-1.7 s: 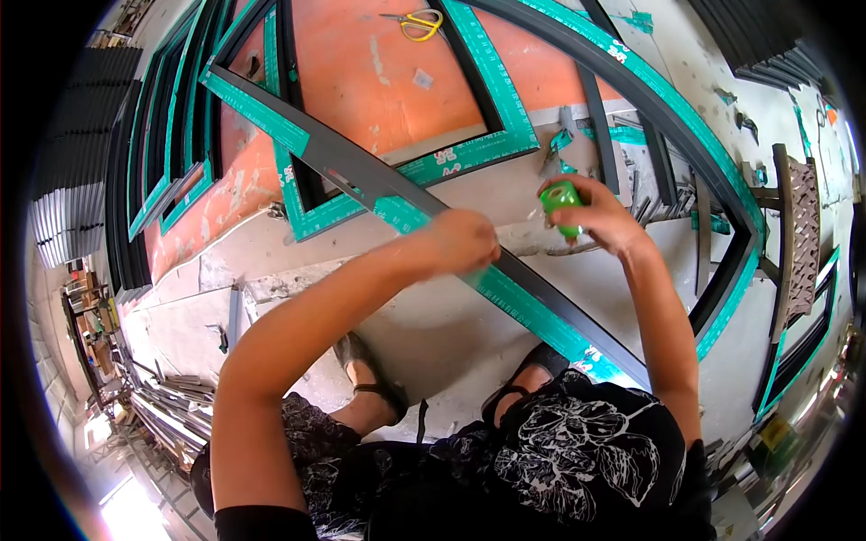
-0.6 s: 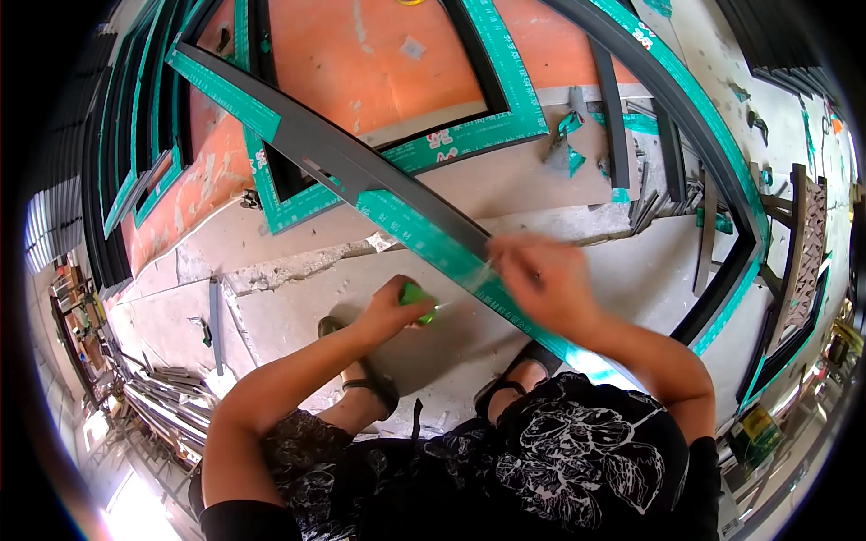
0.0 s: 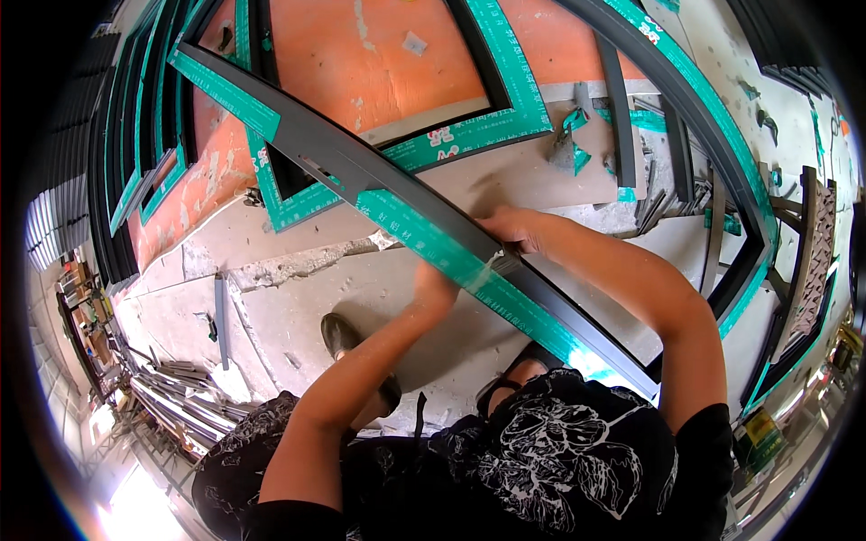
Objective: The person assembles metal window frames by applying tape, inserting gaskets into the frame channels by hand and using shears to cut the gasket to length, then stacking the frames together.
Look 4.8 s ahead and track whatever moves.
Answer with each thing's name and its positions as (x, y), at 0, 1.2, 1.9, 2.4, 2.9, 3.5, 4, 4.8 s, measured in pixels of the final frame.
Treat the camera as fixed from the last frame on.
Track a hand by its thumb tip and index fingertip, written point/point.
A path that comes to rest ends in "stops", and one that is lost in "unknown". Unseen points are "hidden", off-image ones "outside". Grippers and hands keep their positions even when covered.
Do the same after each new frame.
green roll of clear wrapping tape: hidden (456, 294) (523, 222) (539, 235) (577, 208) (623, 154) (642, 209) (599, 255)
long black window frame bundle with teal film: (487, 135) (494, 139) (506, 147) (506, 147) (506, 147) (513, 151) (534, 138) (534, 138)
left hand: (458, 264)/(457, 245) (468, 293)/(456, 281) (480, 240)/(490, 239) (475, 303)/(479, 304) (508, 215)/(515, 205) (540, 249)/(538, 250) (448, 338)/(471, 328) (588, 266)/(578, 237)
right hand: (458, 221)/(469, 242) (507, 229)/(514, 236) (530, 205)/(516, 218) (536, 236)/(521, 222) (584, 208)/(559, 186) (610, 155)/(634, 146) (652, 204)/(631, 175) (642, 236)/(596, 210)

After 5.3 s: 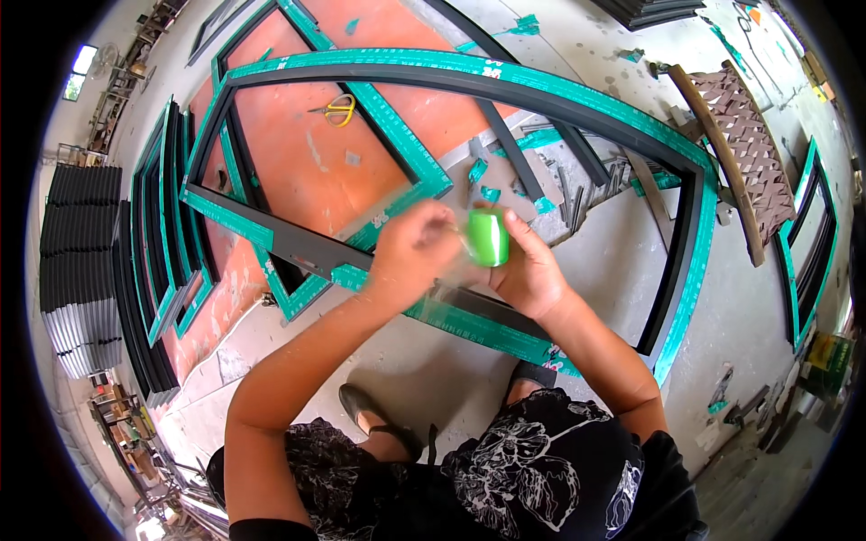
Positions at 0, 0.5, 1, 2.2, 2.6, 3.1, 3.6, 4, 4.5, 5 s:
green roll of clear wrapping tape: (487, 237) (511, 141) (459, 126) (469, 122) (475, 119) (493, 97) (510, 78) (493, 51) (463, 86) (469, 119)
long black window frame bundle with teal film: (460, 192) (460, 192) (460, 192) (423, 184) stops
left hand: (450, 230)/(450, 227) (450, 112)/(454, 105) (401, 46)/(401, 45) (484, 62)/(471, 70) (490, 60)/(476, 70) (493, 63)/(479, 72) (521, 85)/(505, 82) (500, 34)/(492, 60) (471, 79)/(469, 70) (495, 53)/(483, 57)
right hand: (511, 211)/(481, 204) (534, 166)/(493, 121) (475, 113)/(454, 125) (488, 118)/(462, 114) (489, 113)/(470, 108) (509, 110)/(494, 99) (519, 108)/(506, 96) (462, 83)/(472, 99) (486, 87)/(450, 81) (479, 108)/(474, 126)

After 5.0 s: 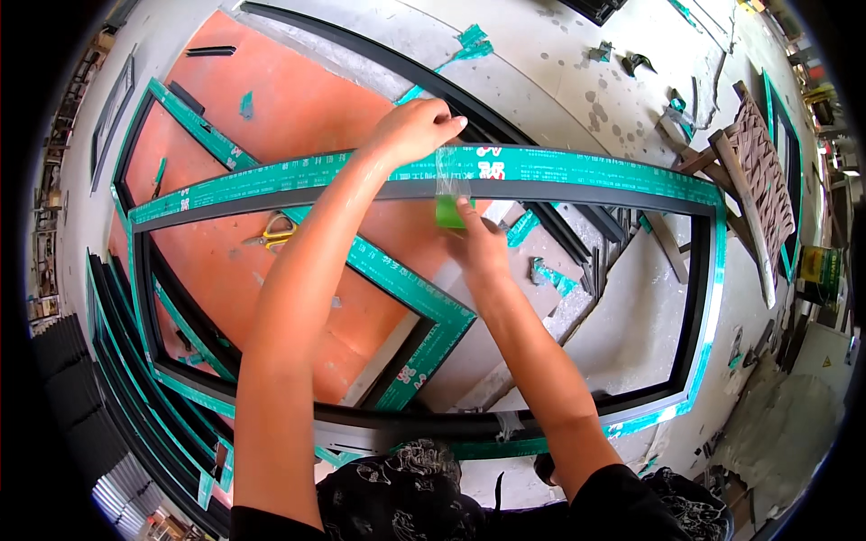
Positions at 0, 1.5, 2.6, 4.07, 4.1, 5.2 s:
green roll of clear wrapping tape: (452, 212) (461, 219) (507, 275) (540, 291) stops
long black window frame bundle with teal film: (430, 300) (430, 300) (427, 308) (374, 283) (381, 277) (456, 300)
left hand: (462, 113)/(443, 117) (456, 233)/(460, 197) (470, 224)/(473, 190) (276, 395)/(285, 390) (273, 392)/(282, 385) (173, 412)/(169, 370)
right hand: (464, 199)/(457, 214) (485, 205)/(449, 206) (504, 270)/(504, 250) (465, 174)/(464, 119) (467, 169)/(466, 115) (718, 338)/(732, 297)

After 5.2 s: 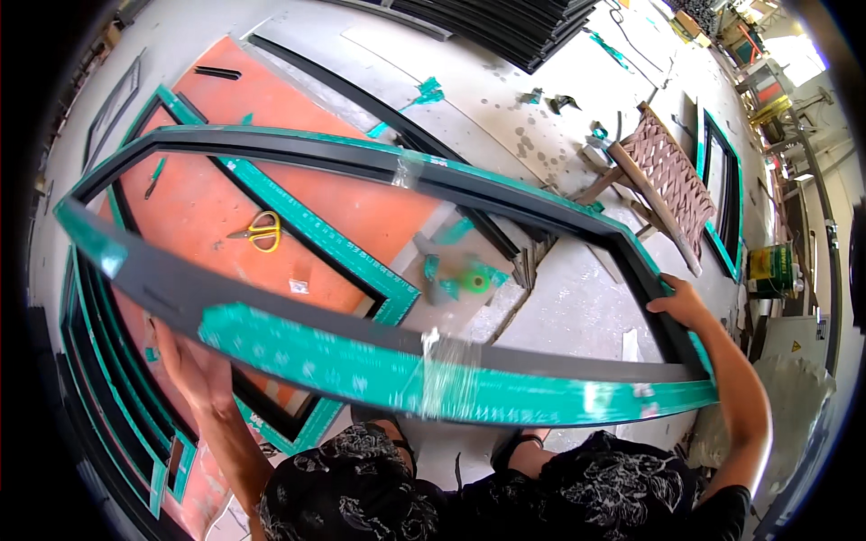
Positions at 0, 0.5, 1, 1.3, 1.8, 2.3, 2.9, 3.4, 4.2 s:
long black window frame bundle with teal film: (406, 270) (385, 191) (364, 194) (326, 147) (236, 52) (271, 52) (237, 91) (137, 10) hidden
left hand: (157, 320)/(166, 285) (174, 69)/(199, 60) (206, 36)/(232, 48) (228, 48)/(251, 89) (257, 29)/(259, 86) (309, 13)/(297, 69) (171, 98)/(208, 106) unknown
right hand: (652, 309)/(662, 277) (659, 322)/(657, 311) (656, 323)/(657, 312) (620, 236)/(633, 248) (333, 21)/(373, 41) (385, 6)/(422, 31) (219, 47)/(269, 60) unknown

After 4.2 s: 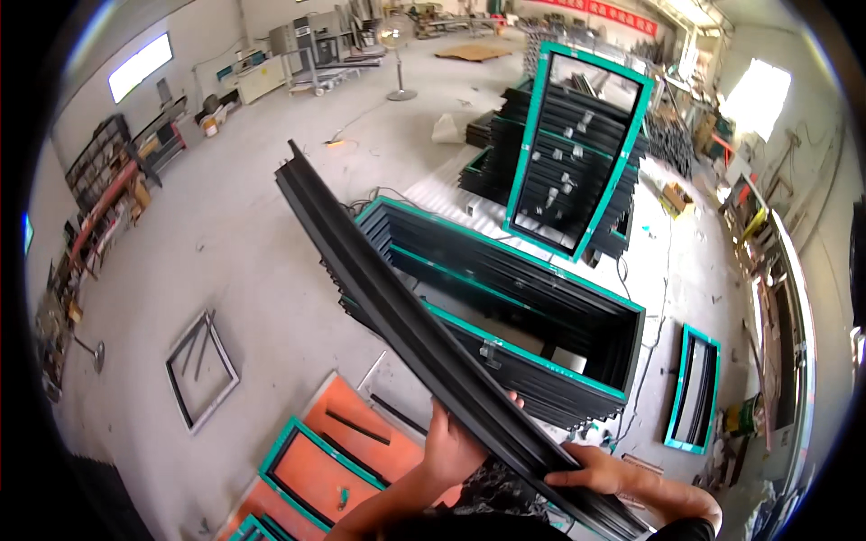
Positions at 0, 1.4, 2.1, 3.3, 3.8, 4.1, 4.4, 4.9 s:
long black window frame bundle with teal film: (433, 358) (535, 217) (607, 293) (553, 354) (537, 348) (521, 339) (507, 321) (487, 307)
left hand: (438, 390)/(495, 380) (541, 280)/(547, 304) (589, 344)/(577, 354) (478, 398)/(460, 388) (459, 348)/(457, 337) (445, 321)/(444, 311) (459, 275)/(456, 268) (457, 258)/(459, 248)
right hand: (547, 473)/(553, 458) (540, 224)/(551, 247) (654, 418)/(695, 378) (572, 452)/(588, 455) (542, 432)/(553, 439) (508, 419)/(519, 427) (480, 383)/(483, 394) (396, 309)/(392, 328)

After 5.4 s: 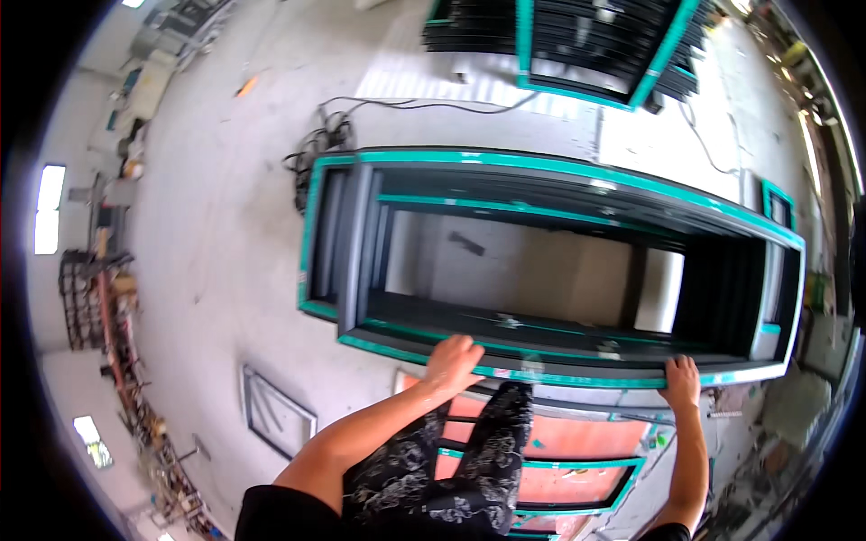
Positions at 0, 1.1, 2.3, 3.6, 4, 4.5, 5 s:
long black window frame bundle with teal film: (562, 270) (556, 287) (574, 253) (737, 268) stops
left hand: (479, 377)/(472, 358) (390, 369)/(388, 346) (377, 344)/(372, 321) (634, 531)/(631, 522) (671, 530)/(673, 508) (693, 522)/(695, 515) outside
right hand: (662, 390)/(669, 361) (595, 370)/(595, 361) (578, 344)/(576, 344) (576, 509)/(567, 506) (601, 536)/(588, 532) outside outside

